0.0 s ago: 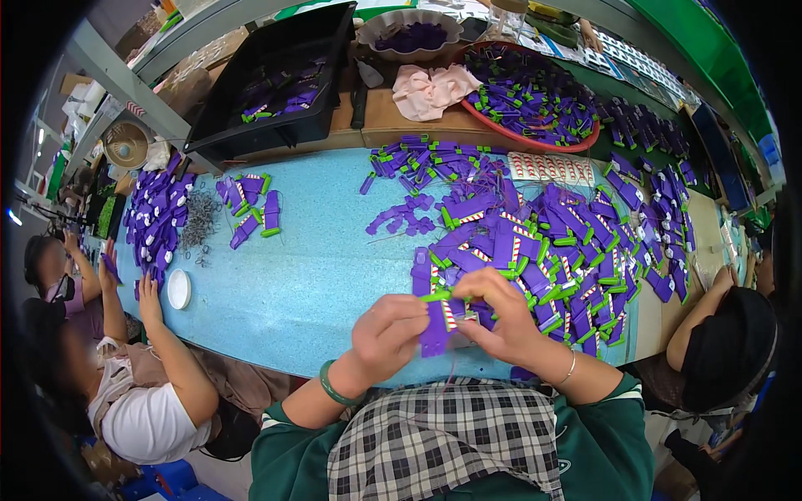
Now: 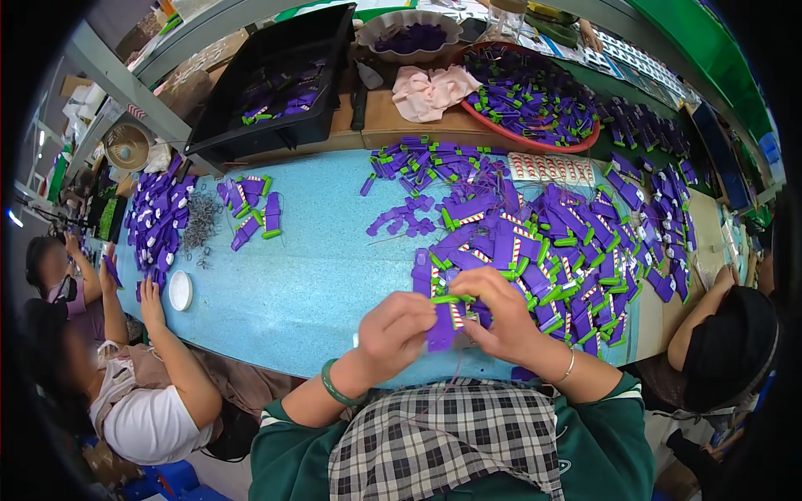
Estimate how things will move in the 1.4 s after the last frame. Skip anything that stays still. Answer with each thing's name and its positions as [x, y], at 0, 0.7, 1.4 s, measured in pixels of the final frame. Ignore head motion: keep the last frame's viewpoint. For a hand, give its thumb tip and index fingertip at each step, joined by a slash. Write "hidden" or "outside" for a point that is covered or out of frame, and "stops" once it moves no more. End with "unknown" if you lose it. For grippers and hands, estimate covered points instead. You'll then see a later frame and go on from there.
purple and green plastic toy with striped sticker: [445, 321] [458, 271] [436, 305]
left hand: [425, 321]/[430, 317] [393, 245]/[391, 234] [414, 312]/[399, 293]
right hand: [458, 313]/[462, 310] [468, 288]/[457, 254] [455, 318]/[443, 293]

